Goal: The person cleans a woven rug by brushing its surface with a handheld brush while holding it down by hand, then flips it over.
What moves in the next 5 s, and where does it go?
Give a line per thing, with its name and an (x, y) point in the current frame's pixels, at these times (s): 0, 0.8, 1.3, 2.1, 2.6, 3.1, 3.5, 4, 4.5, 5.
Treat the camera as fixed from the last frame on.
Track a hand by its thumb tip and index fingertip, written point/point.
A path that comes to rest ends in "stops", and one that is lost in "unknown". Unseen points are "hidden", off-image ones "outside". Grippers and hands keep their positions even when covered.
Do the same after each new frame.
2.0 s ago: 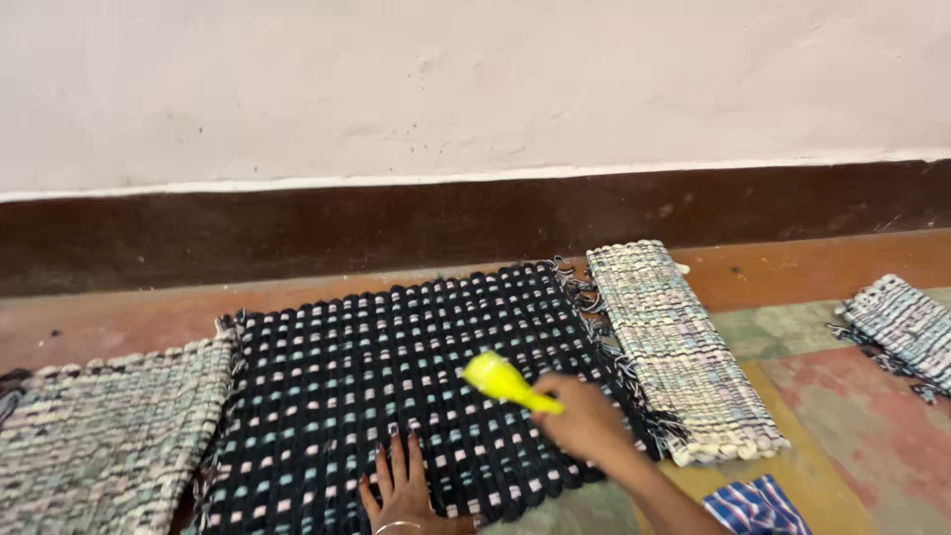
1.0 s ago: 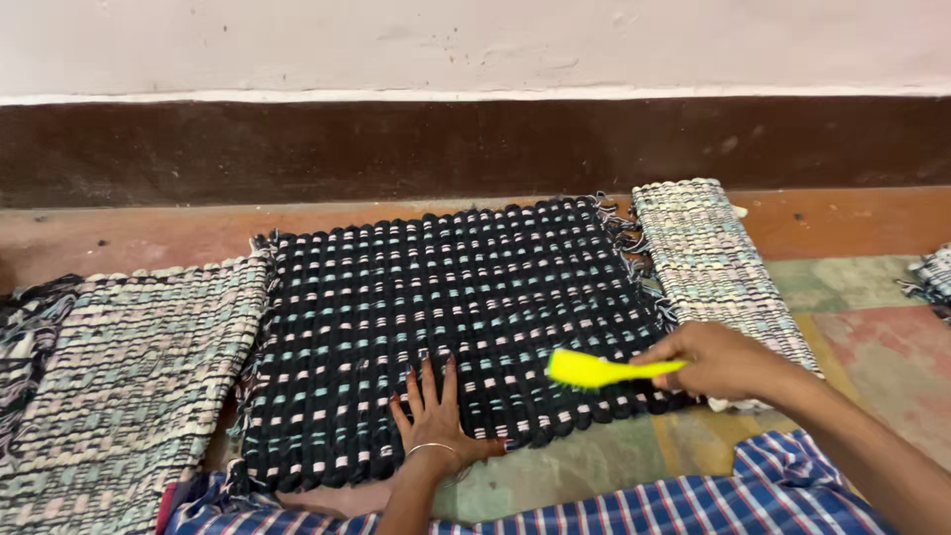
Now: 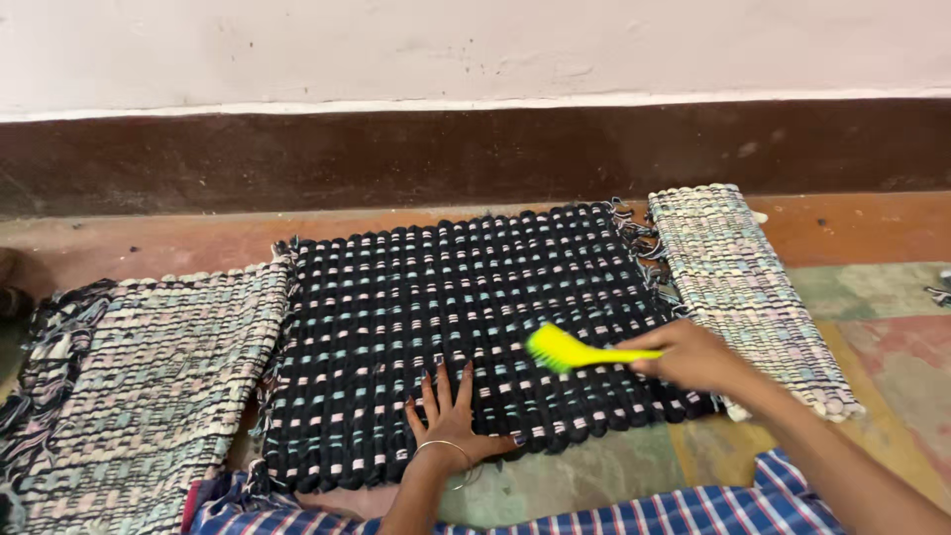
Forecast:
yellow handheld brush: (582, 354) (661, 263) (588, 305) (673, 294) (626, 339) (619, 349) (622, 314) (574, 314) (533, 288) (639, 230)
black checkered woven rug: (468, 345) (468, 345) (468, 345) (468, 345) (473, 345) (473, 350) (467, 359) (461, 346) (466, 313) (466, 313)
left hand: (519, 449)/(464, 364) (518, 451)/(467, 366) (516, 448)/(452, 364) (517, 452)/(457, 362) (509, 427)/(491, 358) (510, 412)/(489, 385) (499, 380)/(479, 355) (505, 361)/(493, 324) (508, 355)/(489, 316) (508, 354)/(488, 318)
right hand: (629, 370)/(615, 349) (672, 311)/(669, 301) (616, 337)/(611, 318) (682, 332)/(685, 310) (666, 361)/(652, 344) (661, 368)/(646, 347) (663, 345)/(648, 328) (611, 352)/(592, 307) (556, 306)/(555, 289) (645, 253)/(651, 238)

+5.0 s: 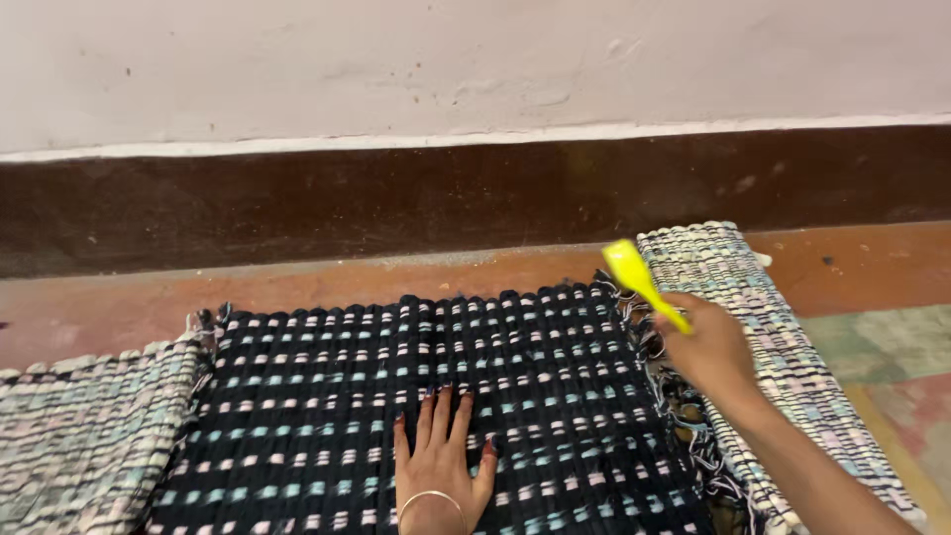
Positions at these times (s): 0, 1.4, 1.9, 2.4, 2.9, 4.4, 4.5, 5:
yellow handheld brush: (642, 285) (612, 281) (597, 322) (568, 321) (562, 330) (580, 360) (500, 393) (490, 362)
right hand: (652, 315)/(657, 294) (603, 320)/(598, 303) (634, 352)/(622, 326) (595, 359)/(586, 327) (583, 365)/(588, 337) (576, 393)/(590, 360) (507, 436)/(504, 398) (512, 415)/(507, 378)

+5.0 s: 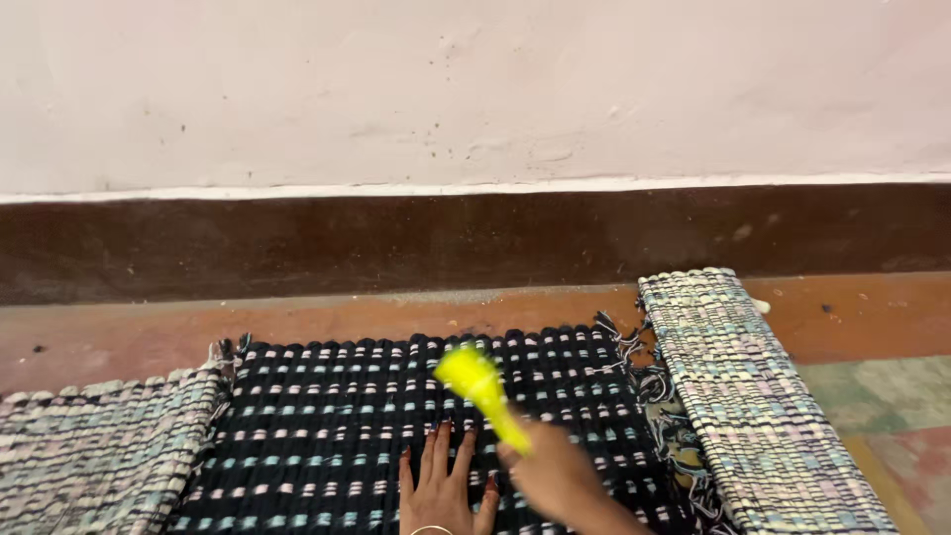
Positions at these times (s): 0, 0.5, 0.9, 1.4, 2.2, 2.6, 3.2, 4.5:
yellow handheld brush: (487, 398) (558, 369) (558, 349) (483, 427) (619, 417) (547, 460) (605, 372) (631, 379)
black checkered woven rug: (428, 453) (428, 453) (428, 453) (428, 453) (428, 453) (429, 493) (419, 491) (413, 470)
left hand: (492, 484)/(464, 433) (484, 482)/(461, 427) (486, 480)/(459, 433) (489, 478)/(459, 429) (491, 509)/(473, 451) outside/(471, 486) (482, 516)/(458, 461) (481, 511)/(456, 453)
right hand: (506, 450)/(503, 414) (556, 420)/(570, 379) (573, 398)/(576, 359) (513, 473)/(504, 422) (639, 466)/(635, 421) (579, 499)/(569, 448) (635, 412)/(621, 368) (640, 423)/(640, 379)

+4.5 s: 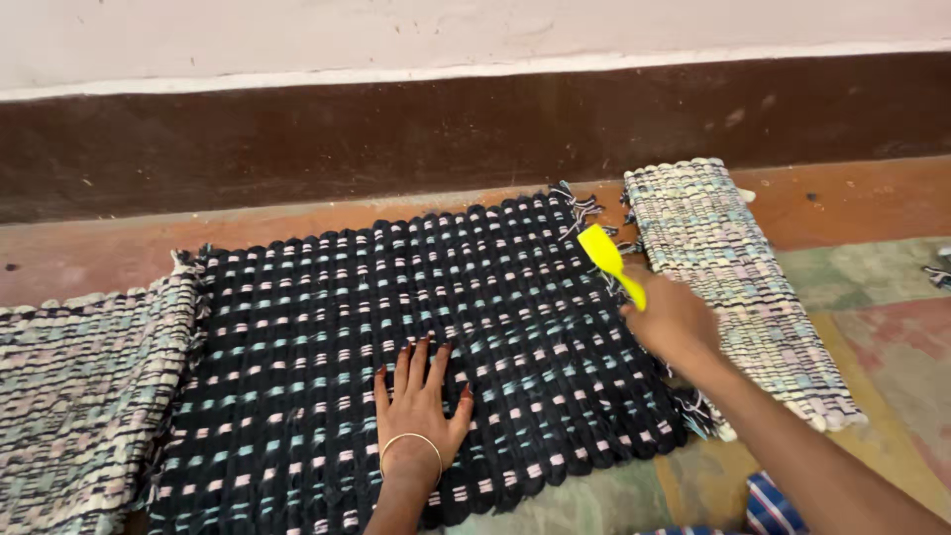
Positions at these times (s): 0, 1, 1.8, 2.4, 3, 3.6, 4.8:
yellow handheld brush: (612, 265) (527, 296) (621, 269) (597, 286) (549, 326) (528, 318) (492, 325)
right hand: (619, 306)/(621, 265) (540, 331)/(532, 298) (620, 313)/(632, 295) (609, 332)/(613, 315) (553, 373)/(563, 333) (535, 372)/(541, 343) (521, 365)/(517, 315)

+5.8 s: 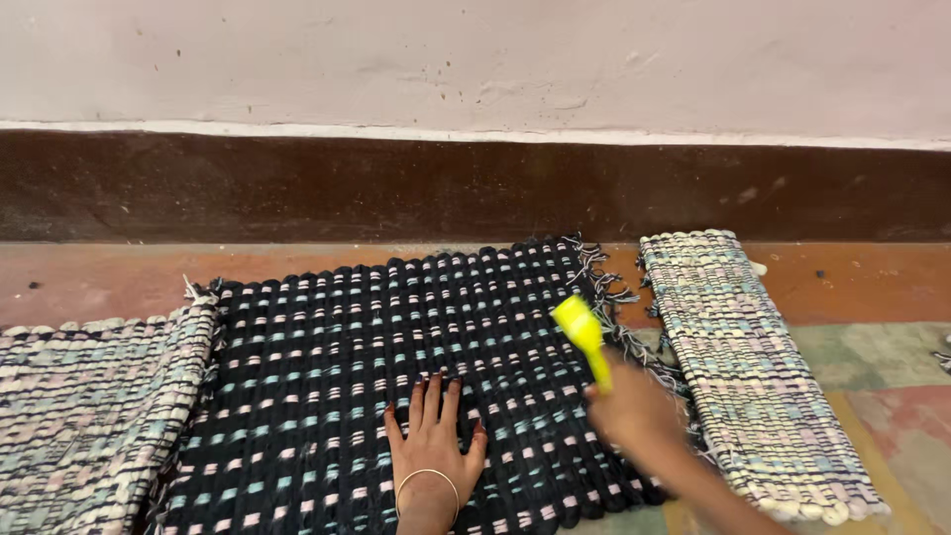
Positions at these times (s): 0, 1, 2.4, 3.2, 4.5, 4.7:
yellow handheld brush: (590, 342) (540, 332) (479, 399) (513, 327) (618, 337) (544, 426)
right hand: (590, 390)/(603, 351) (545, 384)/(553, 344) (507, 444)/(513, 384) (520, 387)/(523, 337) (615, 367)/(622, 324) (559, 479)/(562, 426)

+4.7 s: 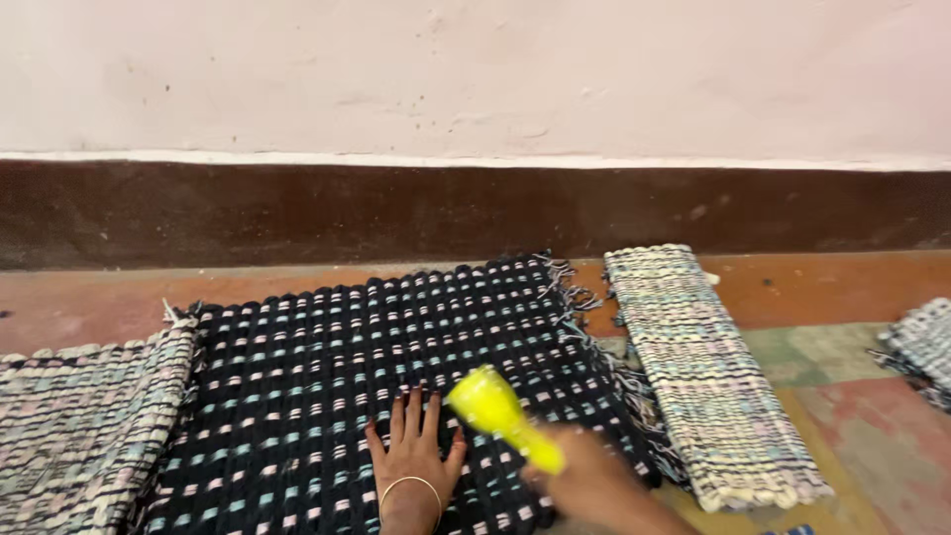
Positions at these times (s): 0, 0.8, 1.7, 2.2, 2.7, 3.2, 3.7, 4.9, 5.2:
yellow handheld brush: (511, 425) (543, 407) (500, 494) (507, 501) (542, 514) (470, 510) (424, 439) (361, 397) (456, 319)
left hand: (461, 436)/(431, 395) (487, 514)/(436, 421) (475, 519)/(441, 434) (456, 515)/(433, 455) (453, 518)/(430, 454) (456, 523)/(428, 461) (423, 512)/(411, 450) (333, 517)/(310, 412) (332, 519)/(310, 415)
right hand: (526, 473)/(529, 424) (546, 462)/(542, 413) (547, 530)/(534, 478) outside/(534, 483) outside/(563, 498) outside/(504, 510) (423, 488)/(429, 435) (365, 452)/(372, 390) (443, 348)/(458, 307)

